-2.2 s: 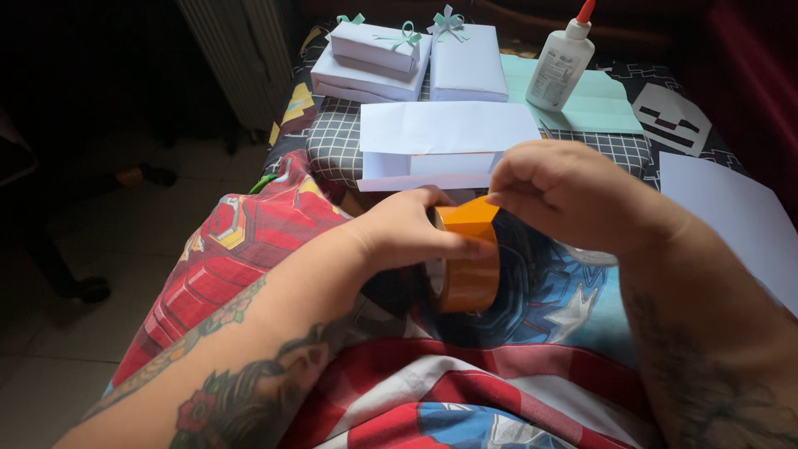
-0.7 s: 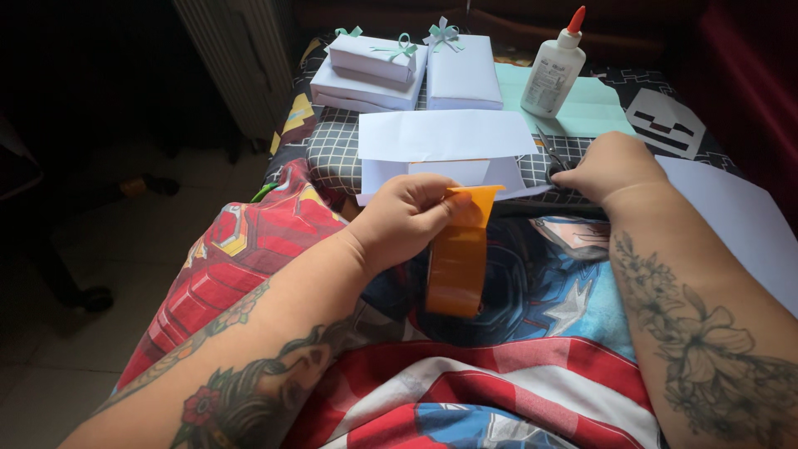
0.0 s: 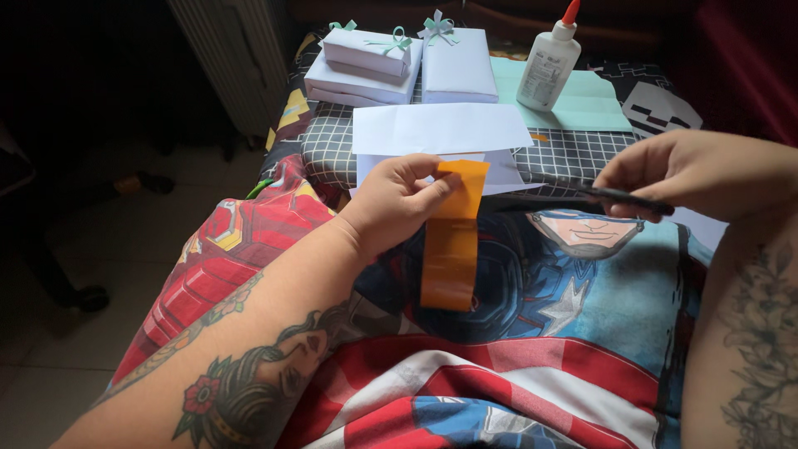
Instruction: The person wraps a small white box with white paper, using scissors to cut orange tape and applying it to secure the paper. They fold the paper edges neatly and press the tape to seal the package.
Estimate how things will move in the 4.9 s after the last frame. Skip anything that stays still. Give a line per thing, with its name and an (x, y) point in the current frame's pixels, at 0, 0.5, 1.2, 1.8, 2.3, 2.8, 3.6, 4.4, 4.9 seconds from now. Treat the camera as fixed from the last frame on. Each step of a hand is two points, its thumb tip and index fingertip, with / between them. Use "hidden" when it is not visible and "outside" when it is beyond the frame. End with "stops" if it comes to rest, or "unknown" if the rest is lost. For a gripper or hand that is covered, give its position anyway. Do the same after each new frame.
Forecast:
orange tape roll: (449, 259) (455, 261) (454, 264) (454, 265) (456, 267) (463, 272) (463, 272) (487, 302) (494, 284)
black scissors: (586, 200) (545, 212) (535, 215) (523, 216) (517, 215) (589, 162) hidden hidden hidden
small piece of orange tape: hidden hidden hidden hidden (467, 181) (464, 165) (487, 179) (534, 143) (514, 129)
left hand: (454, 185)/(458, 186) (456, 185)/(464, 179) (457, 187)/(463, 176) (457, 189)/(463, 181) (457, 182)/(468, 174) (457, 171)/(469, 173) (478, 190)/(495, 180) (514, 239)/(534, 218) (492, 137)/(498, 123)
right hand: (614, 209)/(597, 199) (565, 237)/(559, 225) (562, 228)/(560, 223) (544, 228)/(541, 228) (548, 227)/(543, 226) (591, 164)/(588, 164) (534, 155)/(523, 148) (574, 131)/(566, 130) (539, 124)/(533, 126)

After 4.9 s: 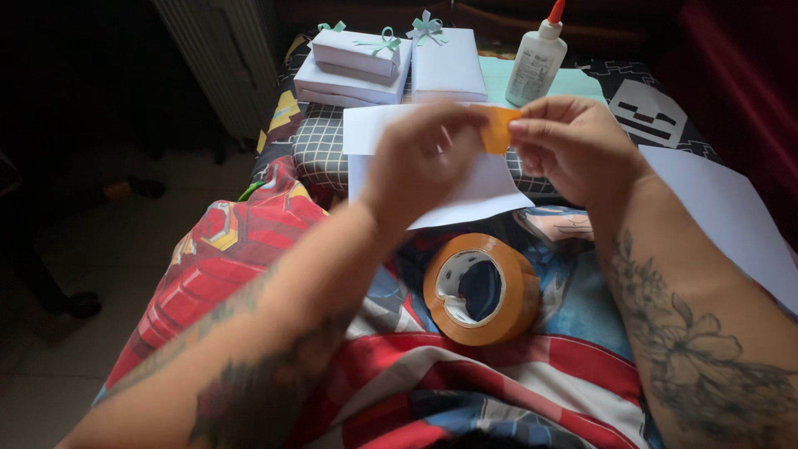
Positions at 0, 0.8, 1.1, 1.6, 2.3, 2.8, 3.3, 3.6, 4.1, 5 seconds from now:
small piece of orange tape: (497, 128) (444, 110) (445, 114) (451, 91) (470, 110) (473, 110) (473, 109) (469, 116) (466, 113) (451, 125)
left hand: (475, 137)/(482, 123) (441, 67)/(446, 87) (444, 83)/(443, 92) (442, 71)/(435, 57) (467, 83)/(457, 68) (462, 95)/(449, 71) (451, 95)/(444, 73) (458, 95)/(436, 66) (447, 100)/(438, 63) (436, 91)/(443, 103)
right hand: (521, 123)/(516, 125) (474, 104)/(467, 102) (476, 116)/(466, 103) (483, 90)/(471, 79) (481, 92)/(479, 90) (479, 94)/(479, 95) (480, 95)/(481, 93) (476, 99)/(477, 98) (473, 102)/(475, 98) (459, 126)/(457, 116)

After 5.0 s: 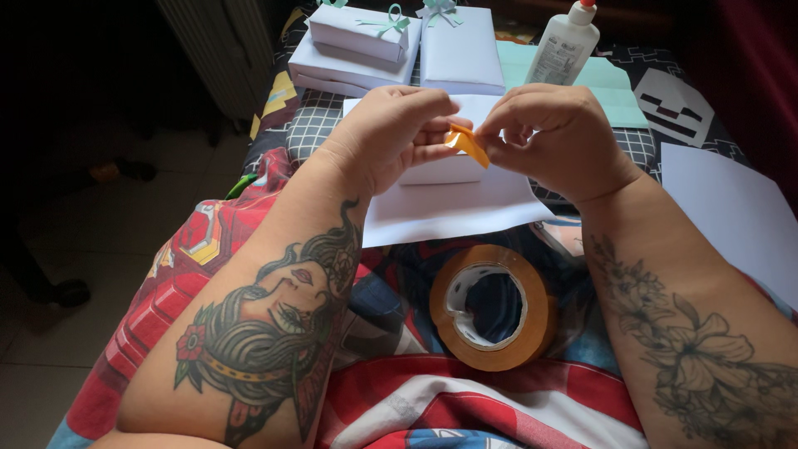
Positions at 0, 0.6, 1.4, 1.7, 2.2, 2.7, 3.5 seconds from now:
small piece of orange tape: (469, 143) (471, 143) (490, 103) (490, 102) (497, 99) (478, 101) (474, 128)
left hand: (454, 107)/(460, 117) (459, 118)/(441, 86) (475, 90)/(466, 19) (483, 93)/(471, 17) (459, 72)/(434, 24) (467, 97)/(457, 46) (468, 109)/(452, 66)
right hand: (477, 146)/(476, 137) (480, 138)/(482, 128) (510, 102)/(512, 57) (520, 85)/(521, 49) (517, 83)/(527, 50) (503, 99)/(495, 83) (483, 126)/(482, 112)

